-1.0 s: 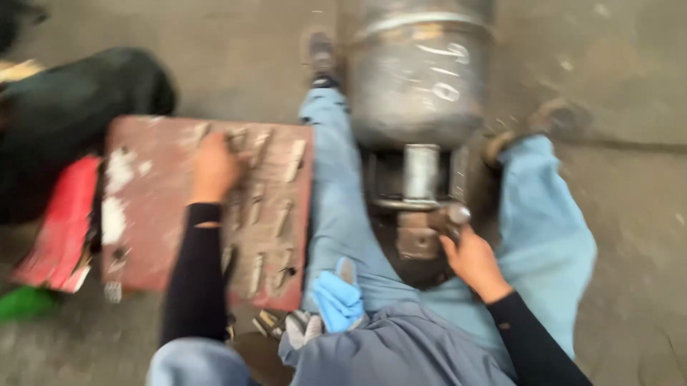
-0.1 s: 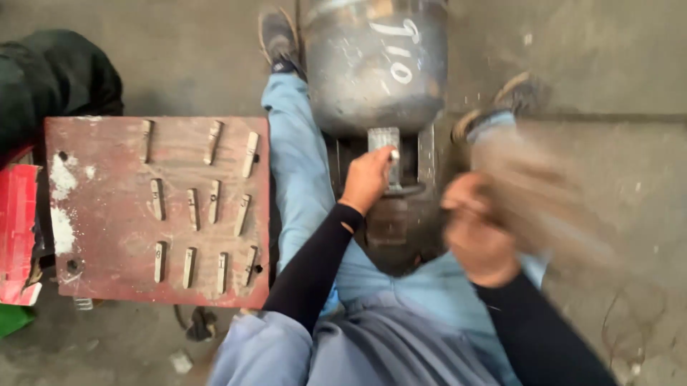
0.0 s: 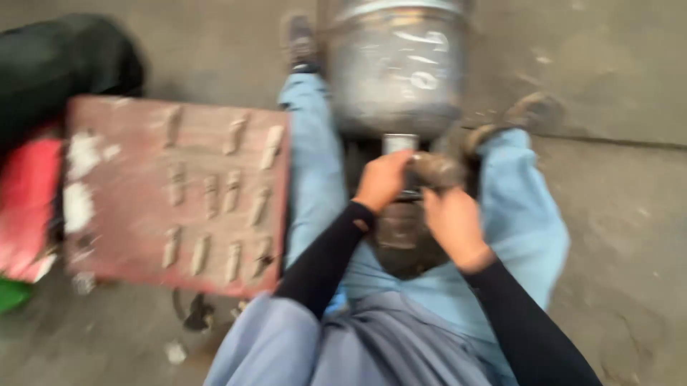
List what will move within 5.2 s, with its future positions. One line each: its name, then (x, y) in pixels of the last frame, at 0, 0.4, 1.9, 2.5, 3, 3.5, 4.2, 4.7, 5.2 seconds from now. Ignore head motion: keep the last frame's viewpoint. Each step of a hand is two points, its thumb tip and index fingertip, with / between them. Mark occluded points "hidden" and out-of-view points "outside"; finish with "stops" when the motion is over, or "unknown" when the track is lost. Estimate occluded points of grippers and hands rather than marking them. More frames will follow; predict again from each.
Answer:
short-handled sledge hammer: (435, 172) (440, 223) (449, 203) (445, 211) (553, 211) (435, 216) (455, 212) (434, 177) (427, 220)
steel number punch: (409, 160) (217, 141) (216, 129) stops
steel number punch: (172, 127) hidden (185, 92) (186, 125) stops
steel number punch: (211, 196) (211, 196) (211, 196) (349, 179) (416, 168) (225, 158) (217, 175) stops
steel number punch: (232, 191) (232, 191) (232, 191) (232, 191) (232, 191) (232, 191) (413, 155) (408, 171) (238, 195)
left hand: (401, 164)/(407, 154) (213, 146)/(204, 127) (213, 122)/(209, 108) (346, 185)/(343, 171) (410, 175)/(415, 163) (247, 173)/(243, 160) (412, 165)/(413, 153) (407, 175)/(412, 163) (250, 206)/(227, 184)
right hand: (439, 201)/(457, 195) (431, 236)/(446, 223) (444, 231)/(462, 225) (434, 229)/(442, 235) (502, 223)/(493, 222) (431, 240)/(446, 231) (441, 234)/(445, 239) (444, 215)/(453, 205) (425, 239)/(441, 232)

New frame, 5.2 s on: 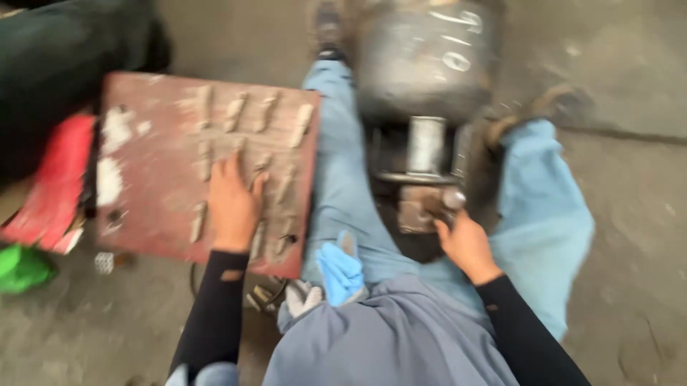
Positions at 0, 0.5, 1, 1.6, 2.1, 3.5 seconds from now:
short-handled sledge hammer: (443, 204) (476, 183) (450, 165) (423, 195) stops
steel gas cylinder marked 910: (427, 59) (427, 59) (427, 59) (427, 59) outside hidden
steel number punch: (286, 184) (431, 139) (426, 156) (289, 177) stops
left hand: (271, 183)/(250, 159) (435, 152)/(435, 139) (419, 163)/(426, 151) (321, 188)/(305, 165) (483, 119)/(474, 110) unknown
right hand: (440, 224)/(456, 217) (461, 209)/(465, 213) (442, 187)/(455, 189) (473, 166)/(465, 179) (516, 110)/(502, 110) (480, 168)/(480, 165)

